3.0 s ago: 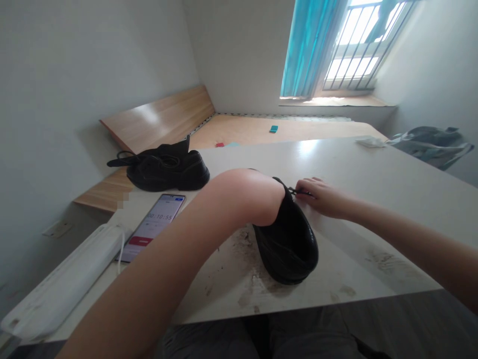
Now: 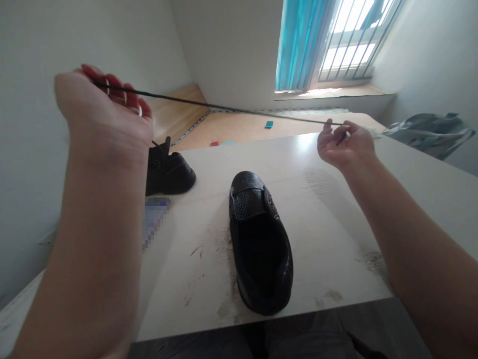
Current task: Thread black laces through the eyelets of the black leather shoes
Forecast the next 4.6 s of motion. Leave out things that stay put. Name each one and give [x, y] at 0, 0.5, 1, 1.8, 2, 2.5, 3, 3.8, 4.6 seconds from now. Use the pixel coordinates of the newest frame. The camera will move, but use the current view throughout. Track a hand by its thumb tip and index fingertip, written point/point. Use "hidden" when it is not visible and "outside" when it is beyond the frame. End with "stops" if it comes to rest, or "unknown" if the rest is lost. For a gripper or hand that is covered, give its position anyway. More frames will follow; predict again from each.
black shoelace: [228, 109] [239, 133] [250, 172] [263, 177] [270, 180] [269, 182] [269, 183] [267, 182] [265, 186]
right hand: [340, 123]/[349, 127] [356, 129]/[359, 125] [355, 130]/[354, 126] [275, 161]/[269, 158] [271, 164]/[277, 169] [274, 143]/[274, 165] [267, 153]/[274, 169] [275, 198]/[289, 205] [267, 193]/[279, 198]

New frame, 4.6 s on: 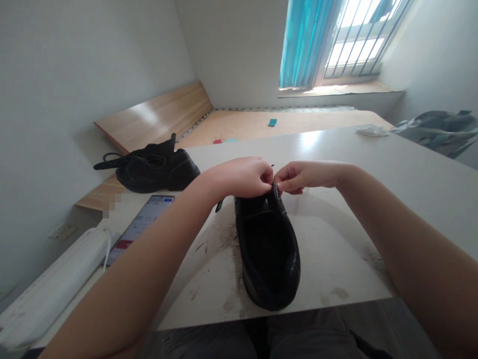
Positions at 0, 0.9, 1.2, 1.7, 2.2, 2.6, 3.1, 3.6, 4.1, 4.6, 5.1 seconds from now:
black shoelace: [271, 183] [264, 186] [263, 185] [241, 187] [239, 185] [239, 186] [238, 188] [243, 182] [248, 183] [253, 188] [244, 185]
left hand: [270, 191]/[264, 196] [276, 141]/[270, 155] [243, 129]/[255, 112] [223, 194]/[231, 202] [229, 189]/[230, 193] [231, 191]/[234, 193] [232, 195]/[232, 197] [234, 193]/[241, 183] [242, 180]/[246, 187] [248, 191]/[244, 194] [241, 176]/[238, 190]
right hand: [273, 190]/[284, 196] [277, 139]/[291, 158] [262, 156]/[259, 158] [246, 187]/[245, 190] [241, 190]/[245, 194] [246, 193]/[247, 195] [243, 185]/[241, 193] [243, 185]/[246, 188] [243, 163]/[258, 178] [240, 178]/[251, 185] [239, 175]/[243, 177]

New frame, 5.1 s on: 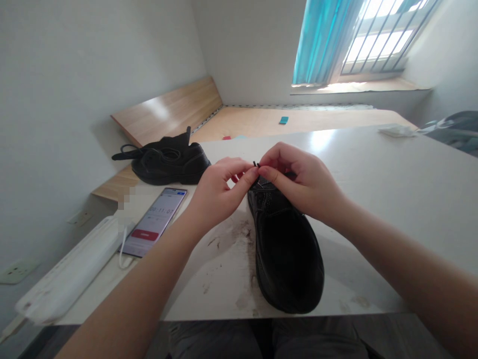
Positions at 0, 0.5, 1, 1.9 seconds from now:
black shoelace: [263, 181] [278, 195] [278, 196] [254, 183]
left hand: [260, 171]/[255, 186] [273, 182]/[255, 193] [280, 185]/[255, 193] [253, 161]/[250, 173]
right hand: [258, 170]/[263, 172] [260, 175]/[272, 185] [260, 180]/[270, 192] [252, 181]/[257, 186]

